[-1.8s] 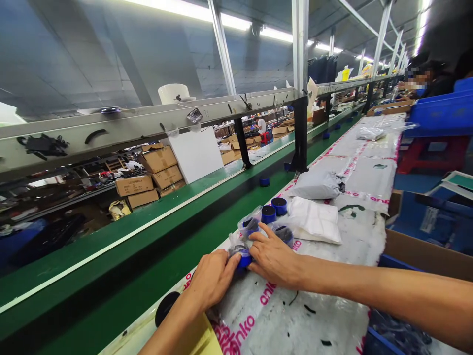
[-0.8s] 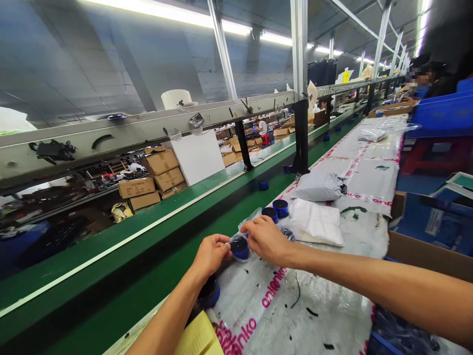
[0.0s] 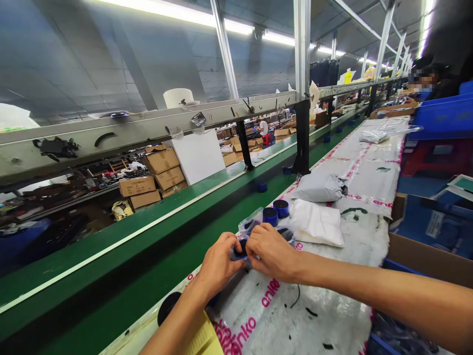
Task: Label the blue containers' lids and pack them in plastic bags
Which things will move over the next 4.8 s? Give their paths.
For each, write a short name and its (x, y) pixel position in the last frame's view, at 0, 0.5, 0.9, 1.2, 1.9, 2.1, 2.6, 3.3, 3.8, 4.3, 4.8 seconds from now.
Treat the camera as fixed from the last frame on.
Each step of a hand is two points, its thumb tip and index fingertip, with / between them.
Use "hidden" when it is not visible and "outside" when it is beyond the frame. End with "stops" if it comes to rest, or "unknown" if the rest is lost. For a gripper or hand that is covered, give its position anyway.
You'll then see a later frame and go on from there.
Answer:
blue container with black lid: (241, 248) (253, 253) (259, 256) (257, 256) (255, 256) (259, 242) (286, 241) stops
clear plastic bag: (239, 250) (251, 255) (258, 253) (259, 258) (259, 251) (265, 236) (273, 236) (276, 243) stops
clear plastic bag: hidden hidden hidden hidden hidden hidden hidden (311, 213) (298, 214) (209, 235) (205, 264)
left hand: (241, 263)/(242, 254) (249, 264)/(248, 250) (242, 264)/(243, 267) (251, 249)/(245, 247) (242, 255)/(244, 255) (253, 238)/(248, 245) (261, 227)/(254, 237) (265, 235)/(261, 246) (312, 215)/(296, 219) (193, 250)/(193, 253) (183, 279)/(187, 281)
right hand: (251, 253)/(251, 254) (269, 254)/(263, 257) (267, 244)/(262, 238) (259, 240)/(262, 240) (266, 230)/(265, 232) (269, 204)/(264, 206) (305, 225)/(305, 223) (305, 216)/(310, 220) (299, 217)/(301, 220) (214, 241)/(212, 243) (218, 263)/(218, 266)

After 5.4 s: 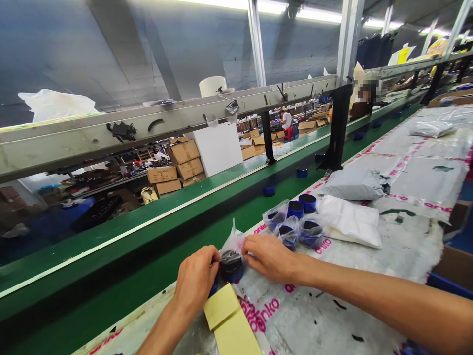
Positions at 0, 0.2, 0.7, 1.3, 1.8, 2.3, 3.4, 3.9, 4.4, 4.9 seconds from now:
blue container with black lid: (231, 266) (231, 266) (231, 266) (235, 269) (236, 267) (234, 244) (243, 248) stops
clear plastic bag: (232, 247) (233, 247) (234, 250) (236, 258) (238, 258) (232, 241) (243, 240) (246, 240) (242, 242) (242, 242)
left hand: (211, 263)/(217, 263) (210, 270)/(218, 270) (212, 262)/(217, 263) (221, 273)/(222, 284) (222, 272)/(224, 284) (224, 255)/(225, 257) (243, 239)/(236, 249) (245, 229)/(234, 239) (241, 235)/(233, 246) (246, 234)/(237, 237)
right hand: (249, 256)/(245, 256) (248, 262)/(246, 263) (249, 258)/(247, 259) (254, 268)/(253, 270) (253, 278)/(257, 280) (245, 241)/(244, 244) (329, 178)/(325, 179) (337, 223)/(338, 223) (340, 216)/(343, 217) (347, 212)/(352, 215)

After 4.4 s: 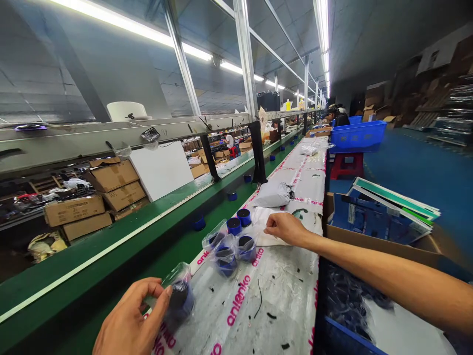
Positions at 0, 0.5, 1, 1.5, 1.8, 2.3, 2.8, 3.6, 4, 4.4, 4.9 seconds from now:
blue container with black lid: hidden hidden outside outside outside outside outside outside outside outside (117, 340)
clear plastic bag: hidden (266, 223) (263, 225) (275, 216) (268, 207) (137, 271) (111, 330) (120, 349) (128, 353) (124, 348) (105, 345)
left hand: (169, 288)/(161, 305) (176, 283)/(168, 289) (267, 241)/(262, 237) (263, 224)/(264, 227) (256, 213)/(259, 215) (106, 294)/(113, 278) outside/(93, 354) outside outside outside outside
right hand: (267, 229)/(269, 230) (268, 226)/(272, 227) (272, 226)/(272, 228) (283, 206)/(283, 210) (279, 206)/(279, 206) (149, 273)/(143, 273) (133, 317)/(131, 319) (143, 351)/(149, 350) (152, 344)/(156, 346) (154, 353)/(153, 350) (131, 297)/(130, 298)

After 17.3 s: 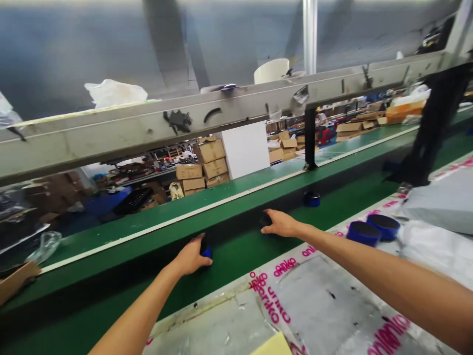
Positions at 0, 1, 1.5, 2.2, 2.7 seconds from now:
blue container with black lid: (205, 252) (255, 242) (385, 307) (352, 301) (349, 282)
blue container with black lid: (265, 220) (223, 283) (178, 351) (178, 351) hidden
blue container with black lid: (312, 199) (304, 195) (254, 215) (202, 351) hidden
left hand: (210, 258)/(208, 235) (258, 253)/(255, 231) (387, 325)/(369, 290) (376, 337)/(347, 281) (357, 307)/(349, 265)
right hand: (264, 229)/(263, 212) (296, 192)/(298, 186) (252, 228)/(248, 207) (283, 239)/(271, 223) (408, 306)/(374, 273)

